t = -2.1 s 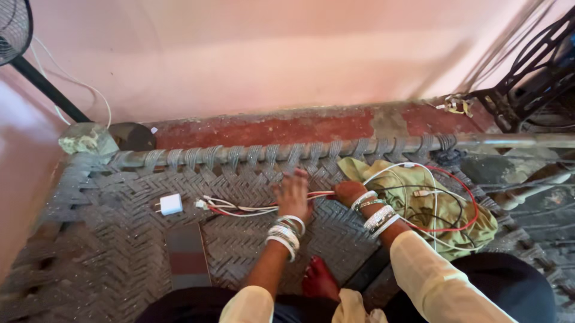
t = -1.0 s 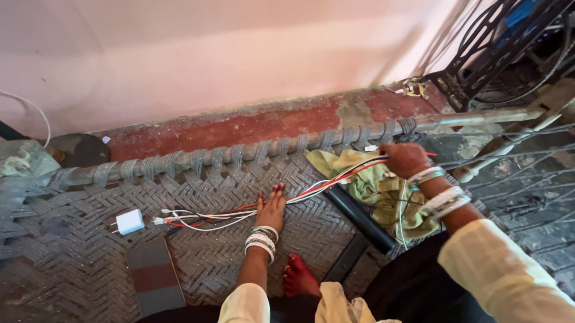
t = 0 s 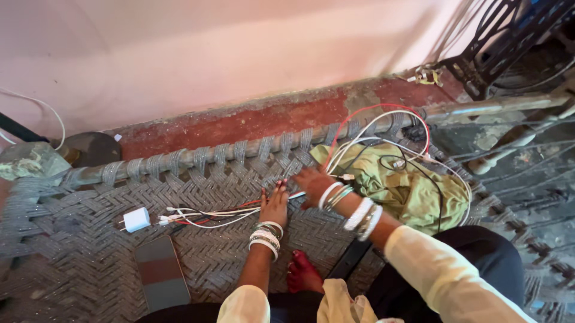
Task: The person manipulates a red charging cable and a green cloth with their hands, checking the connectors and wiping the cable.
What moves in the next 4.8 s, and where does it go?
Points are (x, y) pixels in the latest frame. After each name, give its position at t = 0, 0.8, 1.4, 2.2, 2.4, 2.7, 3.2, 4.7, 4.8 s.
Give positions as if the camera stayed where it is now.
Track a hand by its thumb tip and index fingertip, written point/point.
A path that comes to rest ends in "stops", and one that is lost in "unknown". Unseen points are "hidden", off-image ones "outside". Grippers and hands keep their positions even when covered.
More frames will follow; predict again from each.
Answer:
red charging cable: (310, 184) (313, 183) (325, 172) (316, 171) (314, 169) (312, 173) (306, 175) (346, 157) (340, 159)
bundle of white and black cables: (298, 195) (305, 189) (315, 179) (314, 175) (313, 173) (310, 176) (305, 177) (346, 161) (340, 163)
left hand: (283, 202)/(285, 194) (284, 199)/(286, 182) (316, 178)/(317, 175) (299, 181)/(300, 181) (296, 182)/(298, 181) (293, 184)/(295, 181) (291, 184)/(293, 183) (331, 166)/(332, 164) (327, 170)/(329, 164)
right hand: (303, 209)/(295, 177) (331, 175)/(330, 170) (334, 167)/(331, 162) (414, 115)/(416, 117) (409, 111)/(411, 99) (365, 153)/(360, 138) (335, 164)/(331, 160) (419, 97)/(421, 93) (409, 115)/(411, 112)

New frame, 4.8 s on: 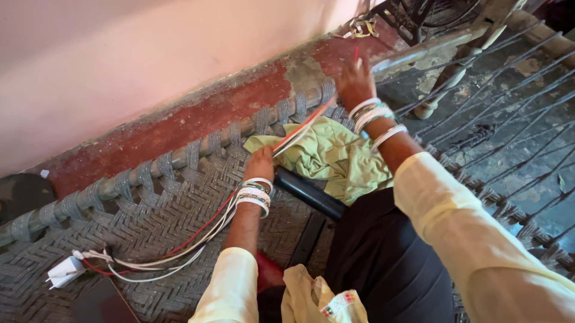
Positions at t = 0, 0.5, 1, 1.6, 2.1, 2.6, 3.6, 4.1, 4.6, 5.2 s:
red charging cable: (278, 146) (272, 157) (265, 161) (263, 162) (268, 151) (269, 148) (248, 170) stops
bundle of white and black cables: (279, 151) (273, 162) (269, 163) (259, 164) (265, 154) (266, 151) (241, 187) stops
green cloth: (332, 156) (332, 156) (332, 156) (332, 156) (345, 166) (358, 197) (320, 262) outside outside outside
left hand: (270, 160)/(270, 153) (270, 166)/(264, 155) (266, 183)/(261, 162) (269, 184)/(272, 173) (268, 173)/(268, 159) (266, 168)/(266, 154) (263, 204)/(266, 198) (245, 218)/(252, 215) (270, 244)/(264, 222) (246, 222)/(242, 216)
right hand: (342, 82)/(343, 77) (347, 120)/(348, 115) (308, 156)/(311, 150) (298, 165)/(299, 164) (299, 162)/(299, 151) (313, 181)/(318, 170) (312, 173)/(306, 172) (284, 240)/(279, 201) (296, 190)/(288, 183) (290, 189)/(286, 192)

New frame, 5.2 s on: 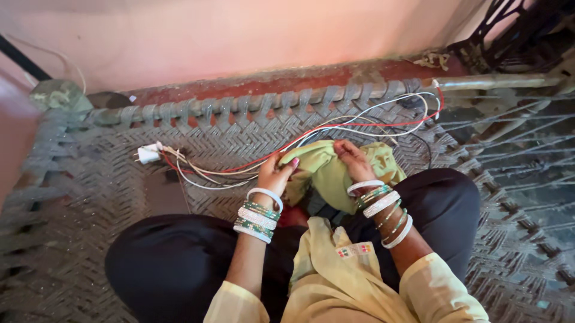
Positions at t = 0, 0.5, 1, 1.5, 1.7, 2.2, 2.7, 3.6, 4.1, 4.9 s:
bundle of white and black cables: (292, 145) (292, 145) (292, 145) (292, 145) (292, 145) (292, 145) (292, 145) (293, 146) (293, 142) (292, 129)
green cloth: (334, 172) (335, 176) (333, 182) (333, 186) (333, 181) (342, 183) (342, 179) (336, 181) stops
left hand: (296, 161)/(293, 158) (299, 162)/(303, 156) (298, 166)/(301, 162) (293, 169)/(301, 167) (299, 164)/(301, 157) (287, 165)/(287, 165) (302, 163)/(303, 165) (251, 163)/(252, 164) stops
right hand: (336, 146)/(332, 149) (326, 155)/(321, 158) (312, 174)/(311, 166) (309, 172)/(314, 168) (309, 167)/(313, 165) (354, 145)/(348, 148) (348, 147)/(341, 152) (340, 158)/(333, 158) stops

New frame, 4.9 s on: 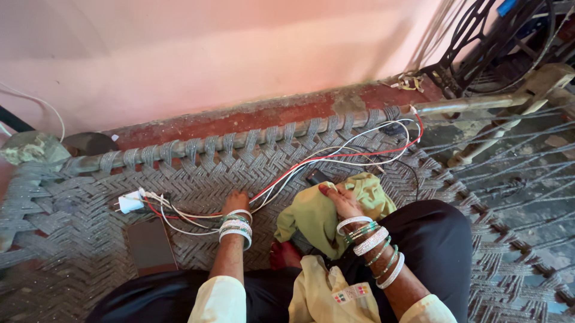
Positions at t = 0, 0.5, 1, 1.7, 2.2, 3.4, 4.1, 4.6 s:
red charging cable: (287, 173) (288, 174) (321, 159) (336, 172) (335, 173) (348, 165) (350, 164) (356, 164)
left hand: (242, 198)/(243, 198) (246, 199)/(245, 195) (277, 174)/(279, 166) (276, 185)/(275, 180) (276, 187)/(275, 181) (247, 172)/(244, 167) (246, 171)/(242, 166) (244, 170)/(242, 162)
right hand: (326, 189)/(322, 192) (331, 175)/(320, 177) (289, 174)/(286, 159) (283, 190)/(287, 174) (280, 192)/(283, 177) (305, 167)/(312, 154) (310, 165)/(317, 154) (319, 157)/(324, 148)

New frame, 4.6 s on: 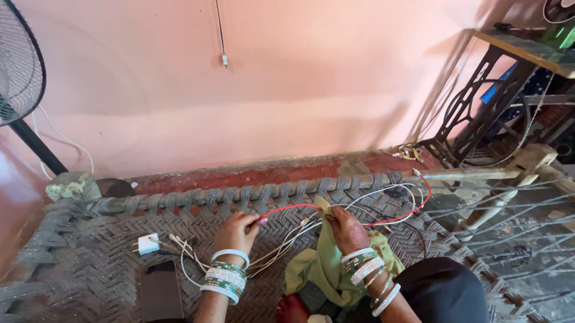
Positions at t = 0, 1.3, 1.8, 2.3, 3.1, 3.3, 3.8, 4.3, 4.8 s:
red charging cable: (363, 224) (345, 230) (353, 226) (350, 225) (348, 227) stops
green cloth: (332, 260) (323, 267) stops
left hand: (260, 223)/(258, 216) (283, 241)/(281, 236) (276, 234)/(276, 226) (285, 217)/(285, 212) (282, 211)/(281, 203) (283, 212)/(280, 204) (280, 218)/(279, 210) stops
right hand: (328, 215)/(333, 207) (297, 240)/(299, 232) (307, 232)/(310, 223) (299, 221)/(301, 214) (293, 214)/(292, 204) (291, 216)/(289, 205) (291, 223)/(290, 212) (292, 225)/(292, 215) (287, 227)/(291, 220)

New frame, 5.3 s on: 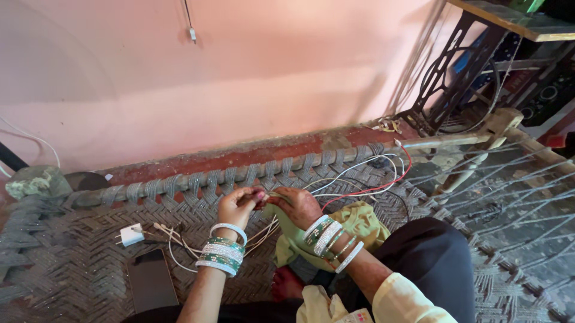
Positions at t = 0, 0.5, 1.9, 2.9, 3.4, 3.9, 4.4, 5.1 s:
red charging cable: (328, 204) (327, 200) (321, 200) (322, 205) (321, 202) (339, 198) (314, 206) (316, 212)
green cloth: (310, 239) (310, 235) (306, 234) (306, 238) (306, 236) (305, 226) (303, 215) (303, 218)
left hand: (258, 194)/(259, 190) (254, 193)/(254, 189) (264, 200)/(264, 195) (264, 203)/(264, 197) (261, 198)/(260, 193) (273, 162)/(271, 158) (241, 146)/(241, 143) (243, 154)/(244, 153)
right hand: (271, 201)/(272, 197) (274, 202)/(274, 198) (276, 204)/(278, 199) (272, 209)/(272, 199) (271, 203)/(268, 194) (277, 172)/(275, 160) (272, 163)/(270, 154) (272, 169)/(267, 157)

